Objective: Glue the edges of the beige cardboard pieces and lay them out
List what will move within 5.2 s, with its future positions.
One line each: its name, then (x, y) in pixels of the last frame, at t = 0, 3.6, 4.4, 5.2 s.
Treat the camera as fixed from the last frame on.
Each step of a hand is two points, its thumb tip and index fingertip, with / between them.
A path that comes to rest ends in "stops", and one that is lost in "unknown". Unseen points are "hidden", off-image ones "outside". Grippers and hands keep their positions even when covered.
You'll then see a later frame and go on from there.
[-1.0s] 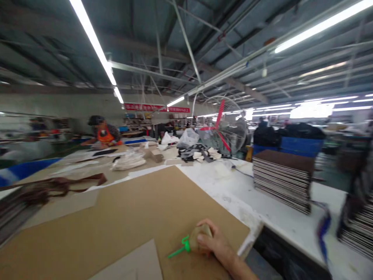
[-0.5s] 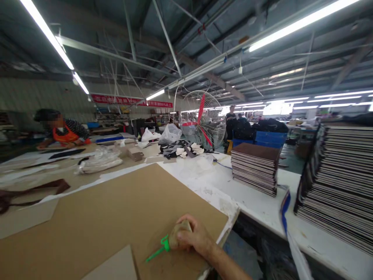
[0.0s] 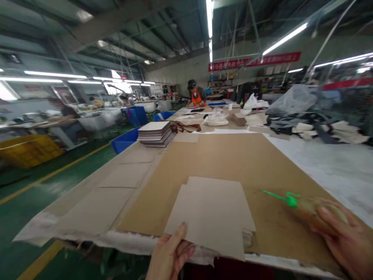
glue bottle with green nozzle: (318, 212) (284, 212) (215, 199) (207, 204)
beige cardboard piece: (207, 218) (226, 220) (229, 215) (231, 217)
left hand: (187, 224)/(184, 222) (229, 225)/(235, 229) (225, 218)/(228, 227) (226, 218)/(231, 230)
right hand: (315, 206)/(316, 201) (288, 208)/(282, 194) (214, 200)/(210, 192) (202, 206)/(199, 198)

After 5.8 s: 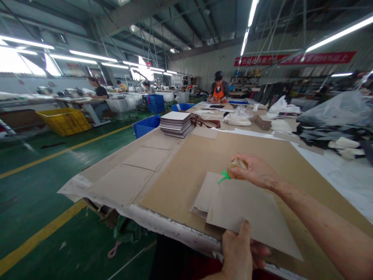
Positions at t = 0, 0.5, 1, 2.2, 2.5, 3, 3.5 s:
glue bottle with green nozzle: (236, 169) (232, 181) (239, 168) (268, 175) (275, 175) (290, 192) (291, 187)
beige cardboard piece: (249, 212) (250, 213) (249, 212) (235, 207) stops
left hand: (245, 219)/(253, 233) (242, 220)/(251, 232) (243, 220)/(250, 235) (236, 222)/(235, 231) (237, 221)/(234, 232) (237, 222)/(236, 233) (238, 223)/(234, 230)
right hand: (233, 168)/(232, 165) (228, 179)/(227, 176) (236, 169)/(236, 166) (266, 176)/(265, 172) (272, 176)/(271, 173) (285, 193)/(281, 187) (285, 188)/(282, 182)

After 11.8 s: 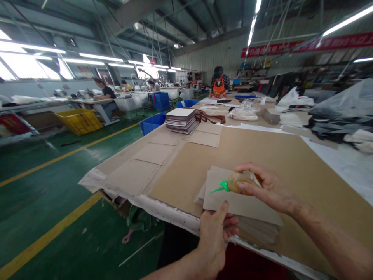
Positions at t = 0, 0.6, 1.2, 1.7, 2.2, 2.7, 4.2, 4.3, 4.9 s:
glue bottle with green nozzle: (240, 183) (230, 184) (223, 185) (227, 171) (228, 162) (231, 159) (285, 169) (286, 171) (292, 177)
left hand: (226, 202)/(226, 208) (227, 206)/(227, 211) stops
right hand: (241, 183)/(237, 173) (227, 184)/(223, 176) (217, 187)/(215, 180) (222, 172)/(220, 166) (224, 162)/(223, 157) (227, 160)/(226, 155) (278, 168)/(278, 164) (282, 170)/(281, 166) (287, 177)/(284, 171)

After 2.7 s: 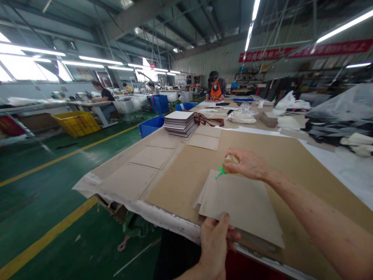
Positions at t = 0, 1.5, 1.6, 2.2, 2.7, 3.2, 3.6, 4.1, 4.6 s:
glue bottle with green nozzle: (230, 163) (285, 174) (286, 176) (293, 182) (317, 211) (309, 200) (331, 229) (342, 241) (346, 245)
right hand: (227, 164)/(226, 160) (278, 173)/(278, 169) (282, 175)/(281, 171) (287, 182)/(285, 176) (309, 210)/(302, 201) (302, 199)/(299, 191) (323, 227)/(312, 213) (330, 237)/(318, 222) (337, 246)/(320, 226)

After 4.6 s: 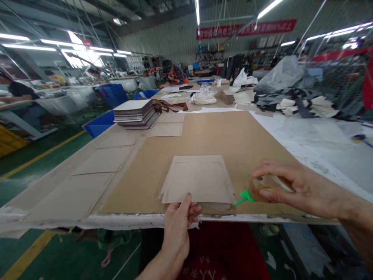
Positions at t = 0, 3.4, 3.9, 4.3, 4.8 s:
glue bottle with green nozzle: (267, 188) hidden (274, 164) (249, 169) (209, 178)
beige cardboard piece: (198, 180) (152, 149) stops
beige cardboard piece: hidden (186, 191) (186, 191) (186, 191) (207, 194)
left hand: (193, 194)/(190, 201) (152, 183)/(145, 177) (162, 236)/(175, 248) (178, 201)/(189, 210) (201, 201)/(209, 211)

